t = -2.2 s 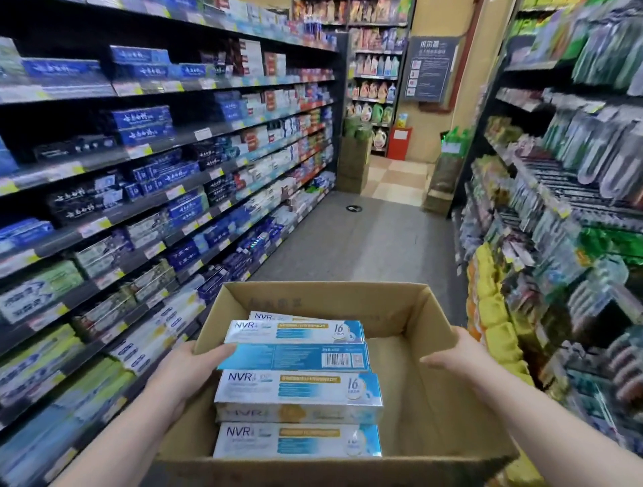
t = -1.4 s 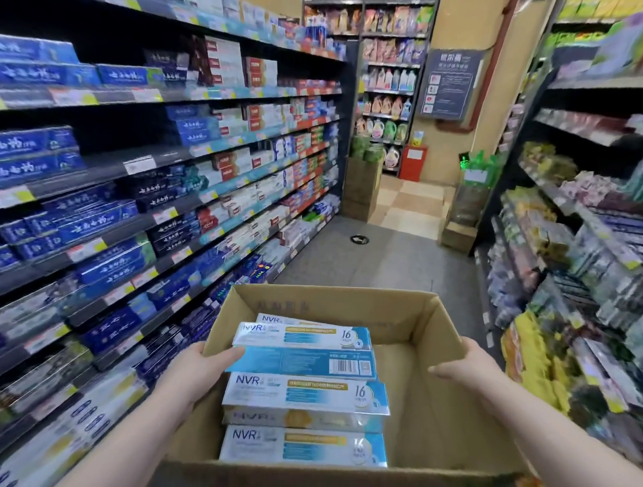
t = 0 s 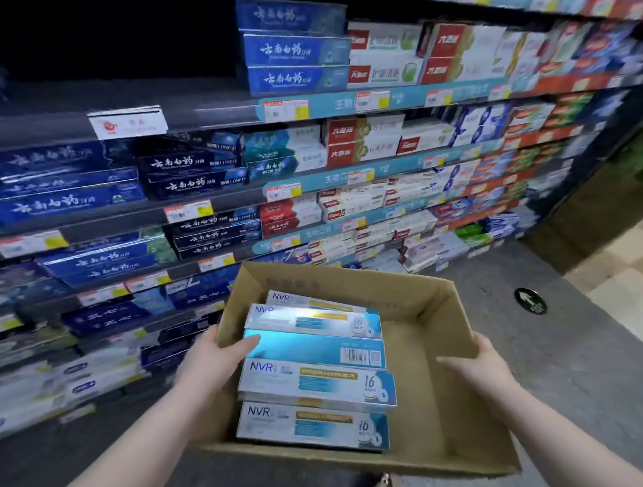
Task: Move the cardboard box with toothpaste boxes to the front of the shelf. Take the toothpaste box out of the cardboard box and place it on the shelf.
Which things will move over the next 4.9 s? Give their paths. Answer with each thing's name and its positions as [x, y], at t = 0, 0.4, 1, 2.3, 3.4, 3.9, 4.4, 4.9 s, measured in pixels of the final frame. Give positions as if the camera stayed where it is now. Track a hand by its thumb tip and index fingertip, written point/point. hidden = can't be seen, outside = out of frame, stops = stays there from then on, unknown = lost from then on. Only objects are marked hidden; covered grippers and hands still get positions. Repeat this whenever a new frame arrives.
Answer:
open brown cardboard box: [352, 365] [350, 328] [318, 370] [304, 381] stops
white and teal NVR toothpaste box: [318, 385] [329, 351] [310, 389] [300, 397] [300, 409] [311, 397] [319, 367] [321, 349]
white and teal NVR toothpaste box: [314, 349] [319, 330] [299, 376] [292, 388] [292, 390] [292, 390] [294, 395] [303, 391]
white and teal NVR toothpaste box: [313, 321] [312, 311] [292, 364] [288, 378] stops
white and teal NVR toothpaste box: [318, 302] [311, 294] [290, 351] [287, 367] stops
left hand: [261, 334]/[246, 333] [283, 327]/[255, 347] [272, 393]/[262, 392] [278, 403]/[265, 394] [274, 408]/[266, 400] [275, 403]/[272, 394] [284, 407]/[276, 391] [293, 404]/[282, 392]
right hand: [435, 359]/[461, 334] [395, 309]/[410, 301] [348, 344]/[353, 335] [334, 367]/[334, 353] [323, 410]/[316, 392] [331, 394]/[325, 384] [337, 375]/[331, 363] [340, 359]/[333, 345]

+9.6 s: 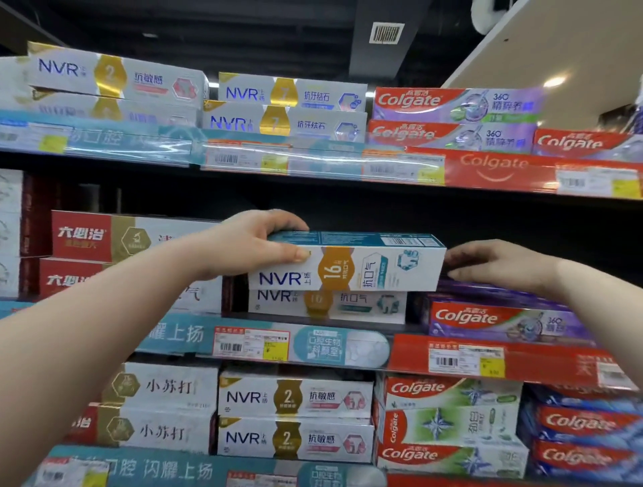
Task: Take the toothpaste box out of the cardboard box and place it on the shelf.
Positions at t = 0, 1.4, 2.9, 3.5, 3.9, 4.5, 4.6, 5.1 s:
white and teal NVR toothpaste box: [328, 304] [333, 299] [332, 299] [337, 301] [361, 312] hidden hidden hidden
white and teal NVR toothpaste box: [346, 263] [338, 258] [334, 258] [339, 259] [364, 272] hidden hidden hidden
left hand: [308, 253]/[315, 233] [310, 258]/[288, 203] [288, 290]/[274, 254] [295, 288]/[264, 242] [204, 405]/[182, 363] unknown
right hand: [447, 280]/[435, 262] [395, 297]/[392, 270] [396, 291]/[393, 284] [404, 279]/[405, 236] [327, 358]/[315, 306] outside outside unknown

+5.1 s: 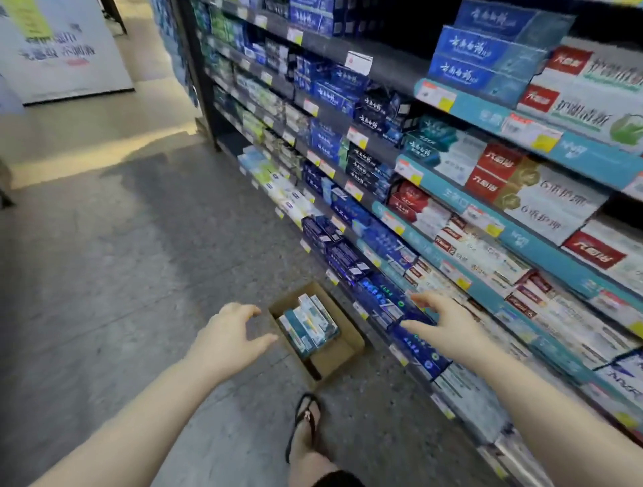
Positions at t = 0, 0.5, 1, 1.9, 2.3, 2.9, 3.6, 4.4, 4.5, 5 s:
white and teal NVR toothpaste box: [313, 314] [313, 314] [313, 314] [313, 314] [313, 312] [334, 338] [338, 330] [357, 253] [362, 237] [402, 215]
white and teal NVR toothpaste box: [323, 311] [323, 311] [323, 311] [323, 311] [323, 311] [323, 313] [322, 313] [316, 235] [319, 235] [347, 237]
left hand: [279, 334]/[261, 311] [259, 254]/[253, 244] [289, 254]/[289, 248] [294, 306]/[300, 301] [295, 307]/[301, 303] [312, 306]/[321, 297] [311, 304]/[320, 298] [296, 225]/[313, 218] unknown
right hand: [399, 321]/[407, 293] [334, 266]/[344, 258] [336, 273]/[345, 281] [318, 323]/[330, 317] [317, 326]/[327, 318] [329, 359]/[340, 350] [333, 347]/[345, 343] [347, 281]/[356, 268] [350, 268]/[364, 254] [366, 264]/[422, 276]

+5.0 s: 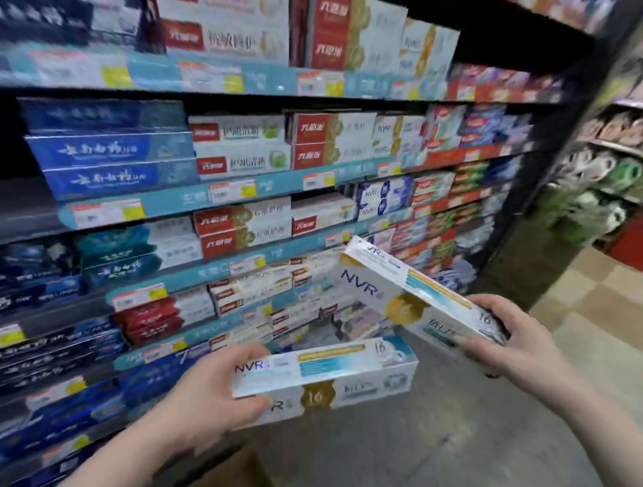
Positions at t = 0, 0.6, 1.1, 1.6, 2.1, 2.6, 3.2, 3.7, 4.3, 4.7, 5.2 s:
white and teal NVR toothpaste box: [417, 299] outside [621, 148] [493, 68] [432, 62] [429, 67] stops
white and teal NVR toothpaste box: [323, 380] [553, 281] [517, 210] [470, 143] [455, 114] [455, 115] [475, 80] [455, 35] [435, 42] stops
left hand: [273, 392]/[276, 353] [530, 280]/[534, 253] [500, 203]/[503, 187] [458, 140]/[454, 125] [457, 123]/[438, 104] [454, 122]/[441, 105] [480, 92]/[457, 74] [446, 25]/[439, 2] [428, 25]/[419, 12] [426, 25]/[418, 6] [421, 68]/[405, 43]
right hand: [452, 346]/[455, 308] outside [628, 170]/[639, 149] [506, 76]/[504, 58] [450, 61]/[442, 40] [446, 64]/[438, 46] [452, 57]/[444, 40] [470, 71]/[468, 47] [464, 72]/[461, 47] [463, 71]/[460, 47] [455, 69]/[448, 61]

